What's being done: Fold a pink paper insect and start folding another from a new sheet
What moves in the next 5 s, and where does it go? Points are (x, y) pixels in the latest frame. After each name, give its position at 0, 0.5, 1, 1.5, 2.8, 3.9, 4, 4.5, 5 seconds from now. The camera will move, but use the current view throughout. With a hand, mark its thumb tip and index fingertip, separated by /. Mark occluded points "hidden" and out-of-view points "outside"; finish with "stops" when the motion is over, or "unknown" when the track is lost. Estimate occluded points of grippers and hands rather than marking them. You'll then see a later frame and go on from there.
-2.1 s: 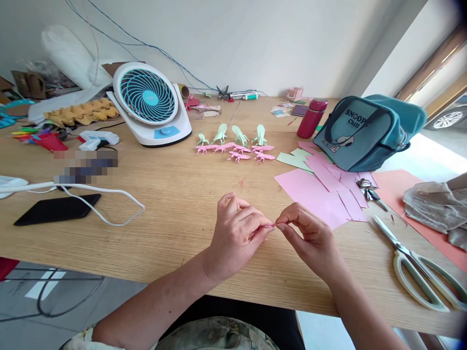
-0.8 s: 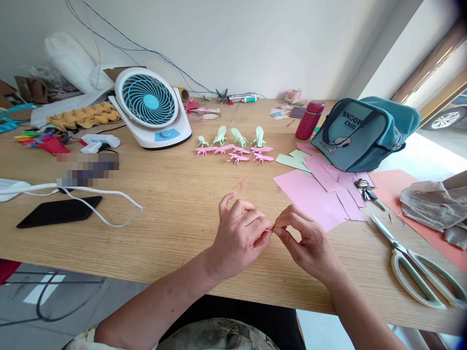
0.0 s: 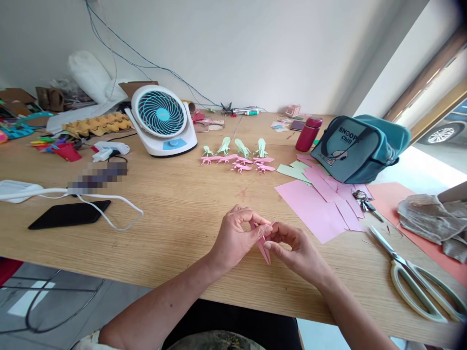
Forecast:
pink origami paper insect: (264, 247) (265, 248) (264, 244) (267, 234) (269, 233) stops
left hand: (270, 227)/(270, 230) (276, 230)/(278, 233) (270, 219)/(278, 216) (261, 219)/(259, 206) (272, 228)/(259, 202) (272, 227)/(272, 231) (274, 227)/(273, 231) (275, 226)/(266, 229) (275, 228)/(266, 229)
right hand: (263, 242)/(264, 243) (260, 244)/(267, 250) (262, 240)/(265, 245) (270, 234)/(270, 239) (273, 232)/(276, 235) (269, 232)/(273, 226) (270, 231)/(271, 228) (272, 231)/(276, 233) (273, 228)/(280, 231)

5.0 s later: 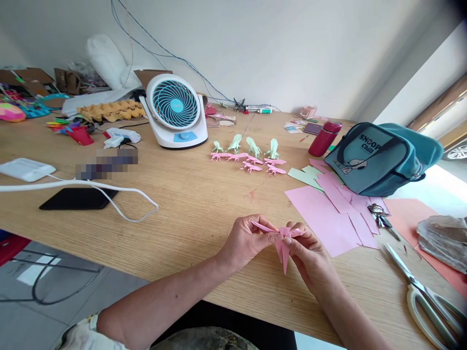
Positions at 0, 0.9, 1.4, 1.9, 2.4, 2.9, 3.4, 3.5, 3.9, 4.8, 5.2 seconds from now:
pink origami paper insect: (282, 239) (285, 237) (290, 237) (291, 259) (279, 251) (275, 253) (274, 256) (274, 256) (273, 256) (274, 240) (273, 241)
left hand: (288, 237)/(277, 236) (278, 226)/(288, 235) (269, 218)/(274, 218) (287, 255)/(291, 251) (284, 246)/(271, 240) (285, 241)/(275, 242) (286, 239)/(274, 247) (286, 239)/(273, 246) (285, 239)/(272, 247) (289, 247)/(284, 233) (284, 241)/(289, 251)
right hand: (286, 237)/(291, 239) (285, 235)/(292, 234) (290, 237)/(289, 220) (289, 253)/(271, 226) (286, 246)/(279, 239) (279, 244)/(280, 237) (283, 242)/(281, 241) (282, 243)/(280, 241) (283, 244)/(281, 242) (286, 241)/(285, 242) (289, 241)/(284, 240)

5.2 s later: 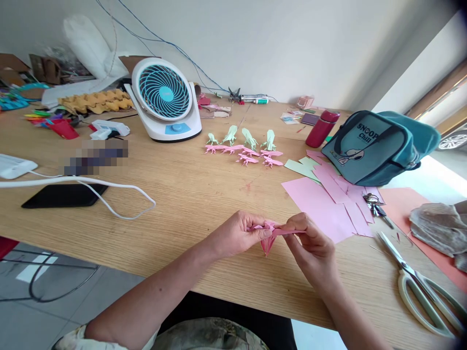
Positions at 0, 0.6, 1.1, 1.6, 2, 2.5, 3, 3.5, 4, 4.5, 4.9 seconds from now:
pink origami paper insect: (269, 233) (268, 228) (269, 228) (270, 229) (284, 225) (278, 229) (277, 230) (279, 232) (279, 236) (271, 231) (263, 229)
left hand: (280, 233)/(285, 242) (279, 230)/(272, 243) (288, 228)/(281, 234) (288, 229)/(284, 233) (281, 226)/(285, 225) (283, 231)/(283, 232) (283, 232)/(282, 234) (280, 232)/(282, 233) (281, 236)/(283, 238) stops
right hand: (285, 232)/(281, 232) (281, 227)/(278, 229) (284, 228)/(282, 230) (287, 230)/(282, 228) (286, 227)/(283, 231) (285, 227)/(285, 237) (284, 229)/(284, 237) (283, 231)/(282, 237) (281, 234)/(284, 240) (279, 233)/(281, 238) (277, 238)/(281, 240)

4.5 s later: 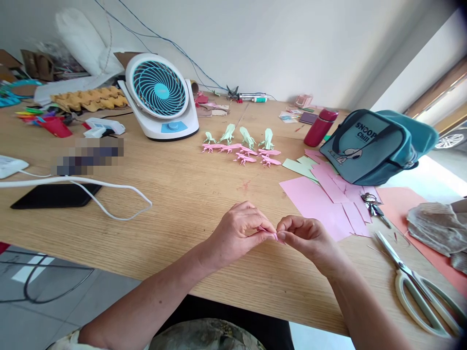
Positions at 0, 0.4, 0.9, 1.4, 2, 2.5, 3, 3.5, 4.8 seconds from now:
pink origami paper insect: (267, 232) (260, 230) (261, 233) (260, 232) (258, 227) (257, 228) (259, 229) (276, 234) (276, 234)
left hand: (278, 236)/(275, 237) (278, 239)/(276, 239) (283, 244)/(275, 244) (283, 246)/(275, 245) (282, 237)/(273, 237) (283, 241)/(277, 238) (280, 236)/(276, 238) (275, 232)/(277, 234) (276, 231)/(274, 235)
right hand: (275, 234)/(278, 239) (273, 239)/(278, 241) (278, 239)/(281, 247) (279, 238)/(280, 244) (276, 237)/(275, 241) (272, 238)/(279, 244) (276, 232)/(281, 243) (274, 231)/(279, 240) (275, 229)/(284, 247)

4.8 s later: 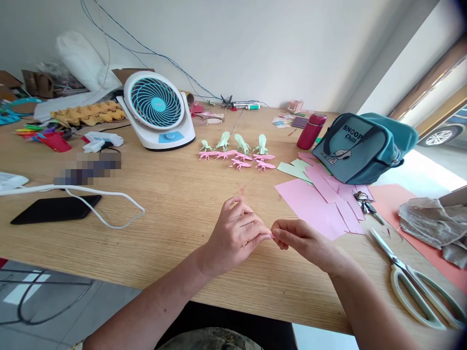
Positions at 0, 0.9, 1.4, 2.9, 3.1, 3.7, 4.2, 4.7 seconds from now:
pink origami paper insect: (271, 235) (268, 232) (270, 234) (266, 228) (264, 227) (263, 242) (261, 237) (264, 234)
right hand: (270, 231)/(280, 248) (271, 233)/(272, 238) (268, 231)/(273, 239) (273, 232)/(273, 229) (275, 230)/(273, 232) (281, 235)/(273, 233) (281, 235)/(272, 233) (279, 232)/(274, 230)

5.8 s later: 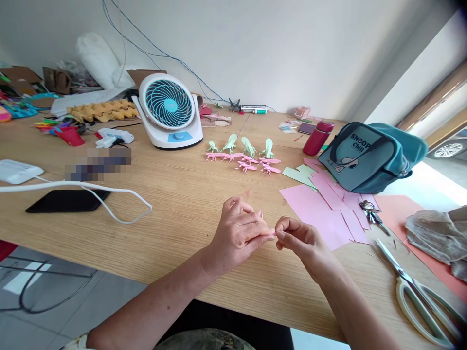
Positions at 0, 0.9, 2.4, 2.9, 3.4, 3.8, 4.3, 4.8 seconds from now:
pink origami paper insect: (273, 235) (275, 237) (271, 236) (253, 231) (259, 239) (263, 242) (260, 236) (268, 225)
left hand: (274, 234)/(276, 237) (272, 233)/(272, 237) (273, 233)/(265, 239) (274, 229)/(269, 234) (273, 226)/(270, 234) (270, 228)/(269, 231) (263, 215)/(270, 214) (274, 228)/(267, 229)
right hand: (275, 231)/(277, 239) (275, 233)/(281, 243) (277, 235)/(276, 242) (284, 227)/(276, 223) (262, 239)/(262, 239) (260, 239)/(268, 247) (262, 238)/(271, 244) (271, 231)/(273, 233)

